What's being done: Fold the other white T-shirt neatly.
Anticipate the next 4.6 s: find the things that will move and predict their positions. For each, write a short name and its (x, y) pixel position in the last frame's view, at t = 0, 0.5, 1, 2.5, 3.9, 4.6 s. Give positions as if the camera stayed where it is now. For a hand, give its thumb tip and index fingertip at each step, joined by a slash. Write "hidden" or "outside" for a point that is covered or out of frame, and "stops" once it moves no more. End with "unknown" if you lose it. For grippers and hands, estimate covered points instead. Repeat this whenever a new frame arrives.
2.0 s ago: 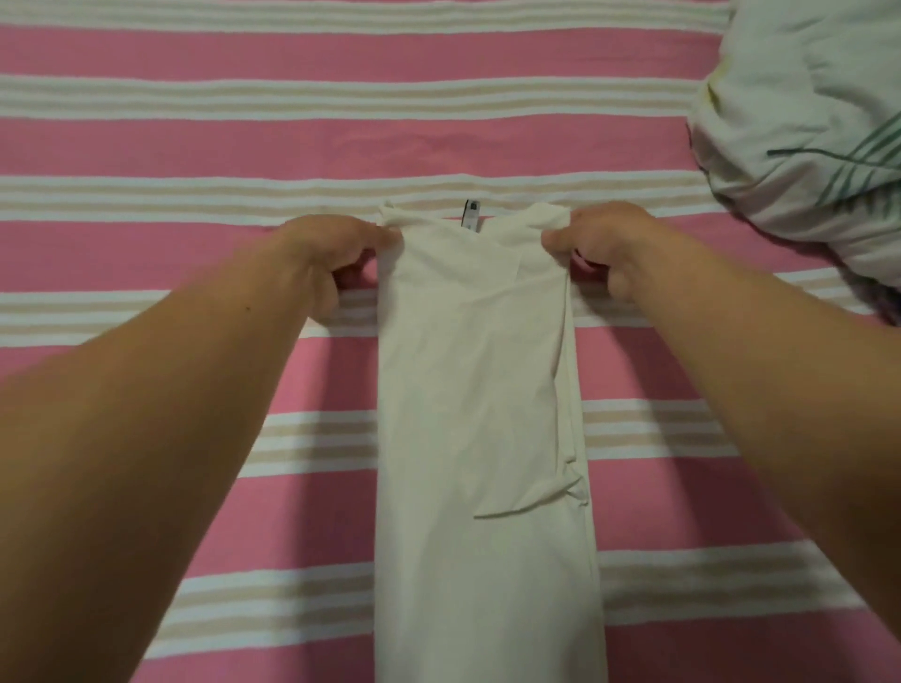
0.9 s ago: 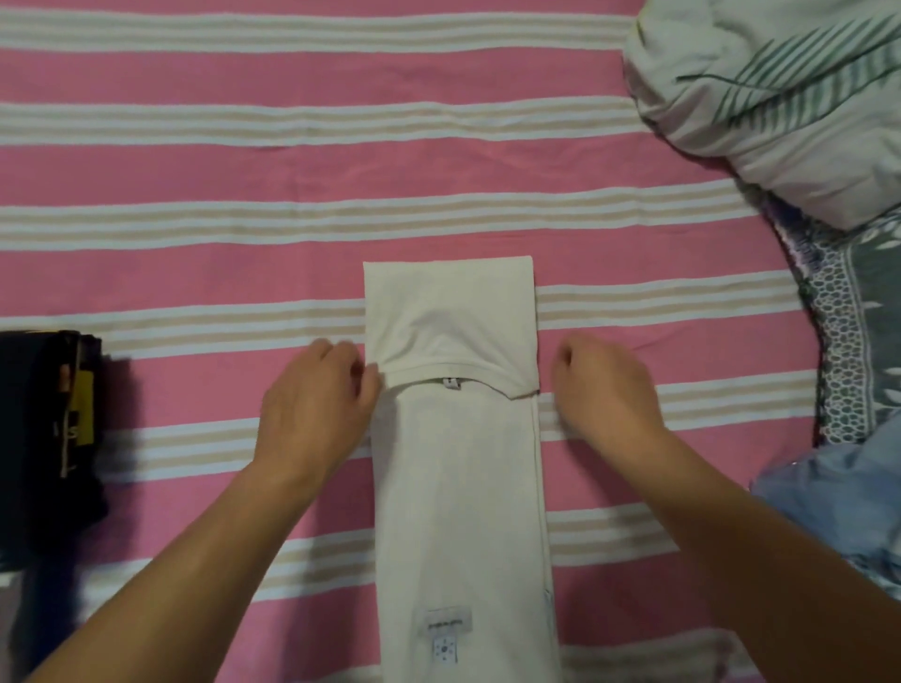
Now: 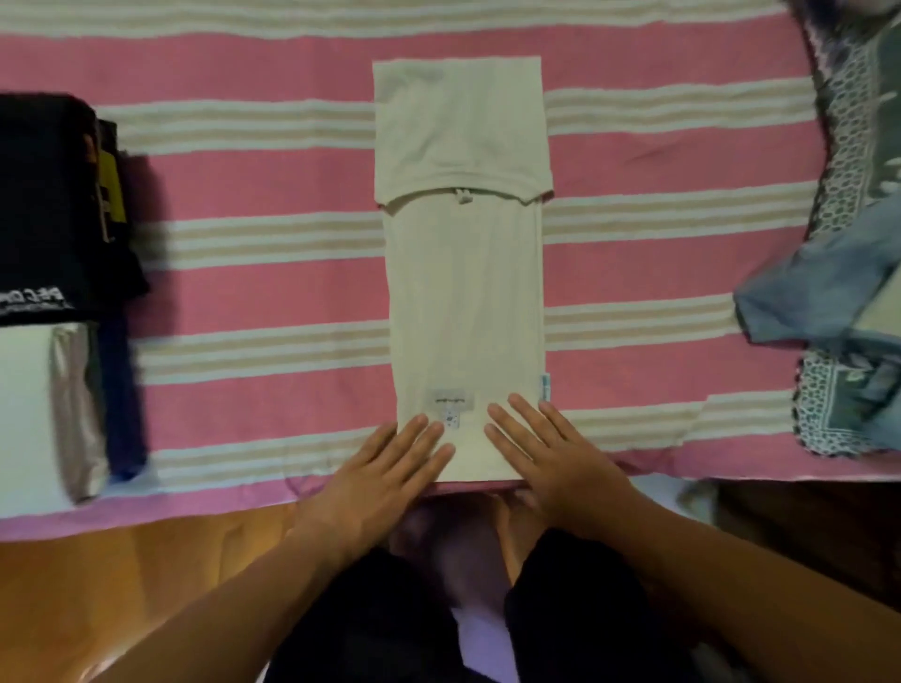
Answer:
plain white T-shirt: (465, 275) (462, 324) (466, 344) (454, 405) (450, 376) outside
left hand: (406, 487)/(441, 441) (411, 518)/(428, 501) (406, 356)/(405, 348) (389, 388)/(407, 380) (414, 352)/(412, 345) outside
right hand: (513, 479)/(497, 421) (545, 502)/(519, 482) (520, 338)/(531, 356) (552, 367)/(545, 352) (512, 361)/(504, 342) outside

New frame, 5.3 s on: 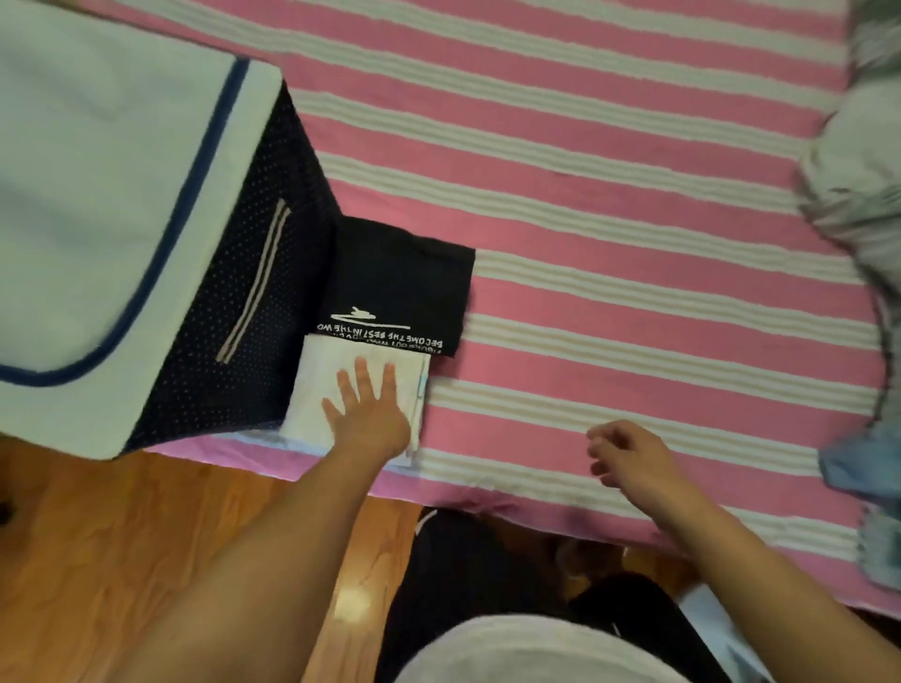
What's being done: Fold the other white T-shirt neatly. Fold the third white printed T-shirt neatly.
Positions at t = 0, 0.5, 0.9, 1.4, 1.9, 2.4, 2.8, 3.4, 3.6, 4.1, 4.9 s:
left hand: (395, 415)/(382, 366) outside outside outside outside unknown
right hand: (597, 442)/(587, 439) outside outside outside outside unknown

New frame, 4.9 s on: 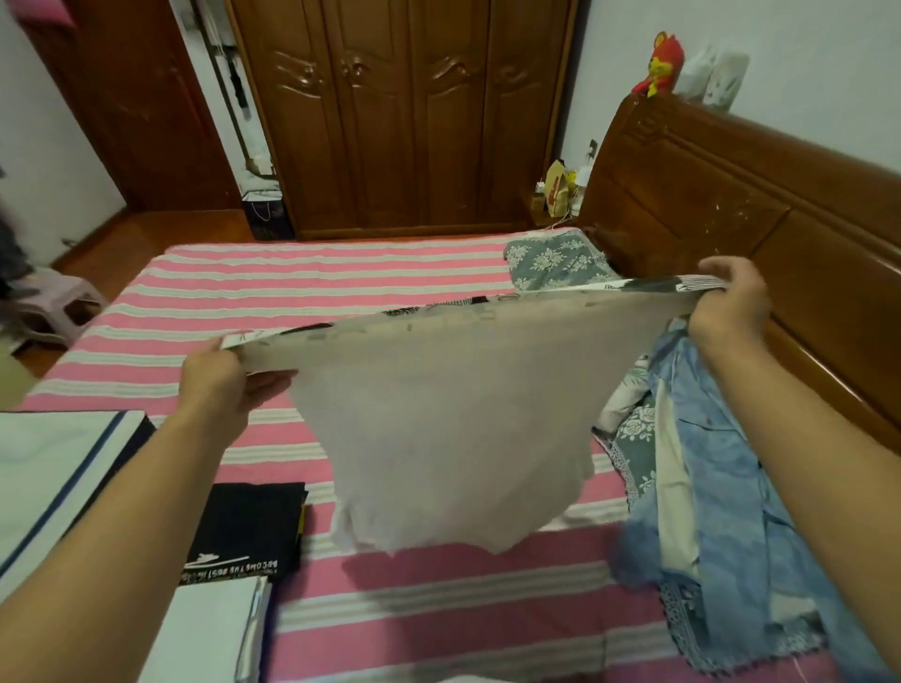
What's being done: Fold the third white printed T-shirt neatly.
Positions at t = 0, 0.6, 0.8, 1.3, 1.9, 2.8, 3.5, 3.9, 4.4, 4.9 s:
white T-shirt with printed faces: (465, 415) (471, 598) (486, 632) (466, 459) (432, 271) (434, 516) (432, 519) (435, 490) (443, 463) (445, 465)
left hand: (238, 353)/(248, 336) outside outside (292, 410)/(296, 396) (170, 259)/(177, 243) (307, 646)/(306, 656) (363, 588)/(355, 595) (473, 440)/(470, 433) (482, 427)/(479, 410) (483, 427)/(479, 411)
right hand: (725, 305)/(703, 271) outside outside (640, 392)/(627, 386) (665, 267)/(653, 259) (590, 620)/(594, 615) (586, 581)/(592, 587) (545, 442)/(552, 447) (556, 441)/(574, 443) (557, 429)/(568, 430)

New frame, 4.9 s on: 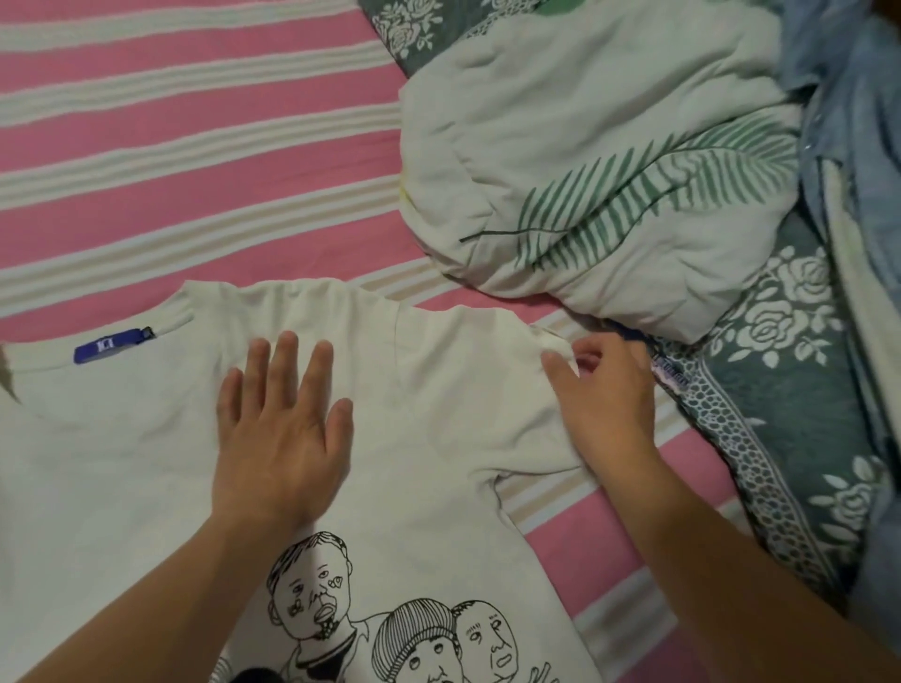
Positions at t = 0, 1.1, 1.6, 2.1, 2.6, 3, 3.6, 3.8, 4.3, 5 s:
white T-shirt with printed faces: (239, 570) (243, 584) outside outside outside outside outside outside outside outside
left hand: (338, 396)/(316, 342) (347, 394)/(325, 337) (213, 533)/(251, 534) (333, 510)/(330, 476) outside outside outside outside outside outside
right hand: (550, 352)/(574, 346) (556, 347)/(568, 351) (495, 517)/(483, 492) outside outside outside outside outside outside outside

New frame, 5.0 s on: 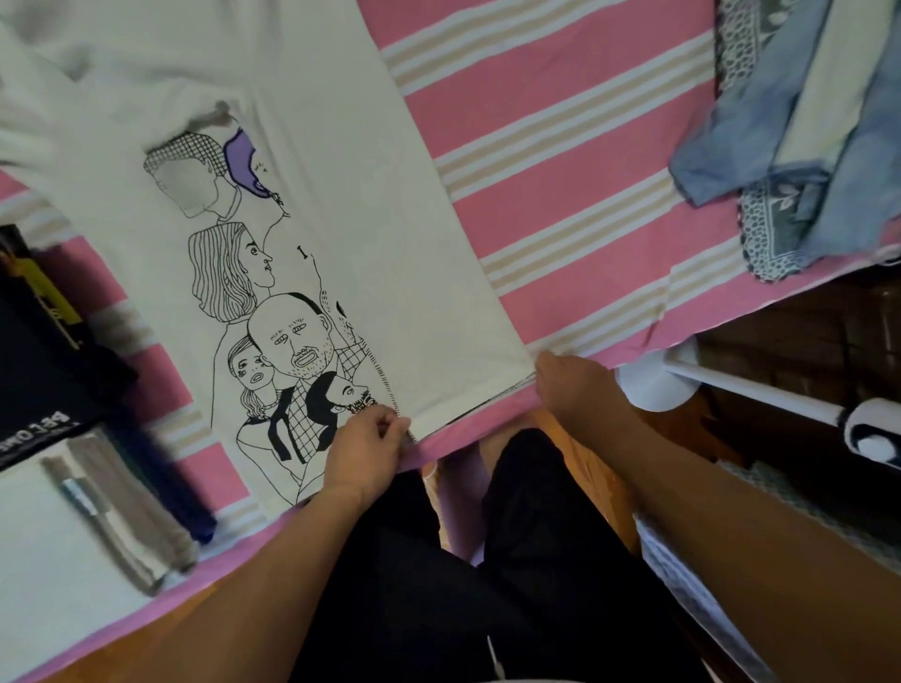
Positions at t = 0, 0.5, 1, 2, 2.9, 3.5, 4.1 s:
white T-shirt with printed faces: (282, 197) (282, 194) (266, 190) (229, 120) (249, 141) (223, 111) (229, 104)
left hand: (404, 417)/(401, 438) (403, 420)/(402, 437) (90, 52)/(68, 47) outside outside outside outside
right hand: (553, 391)/(551, 389) (561, 397)/(555, 394) outside outside (178, 152)/(174, 136) (329, 41)/(325, 34) (356, 16)/(353, 29)

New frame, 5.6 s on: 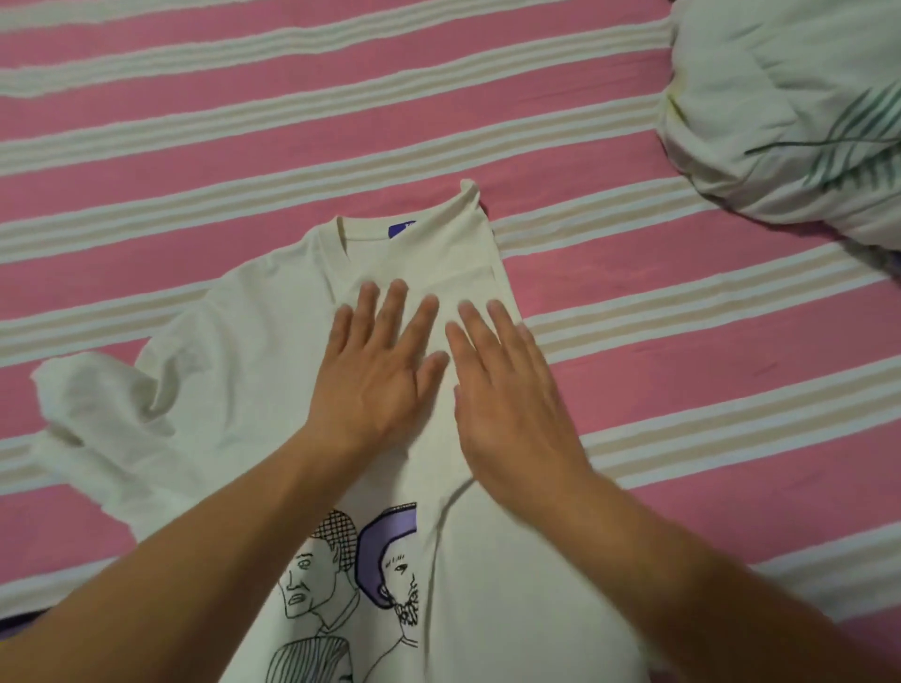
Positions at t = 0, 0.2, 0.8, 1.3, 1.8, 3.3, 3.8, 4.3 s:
white T-shirt with printed faces: (387, 472) (391, 471) (355, 492) (300, 516) (322, 551) (476, 575) (484, 585) (485, 572)
left hand: (439, 349)/(427, 294) (440, 346)/(433, 293) (76, 444)/(63, 454) outside outside outside outside outside
right hand: (467, 383)/(460, 321) (449, 367)/(460, 307) (284, 443)/(278, 375) (284, 449)/(283, 381) (20, 538)/(35, 512) (564, 330)/(566, 293) unknown

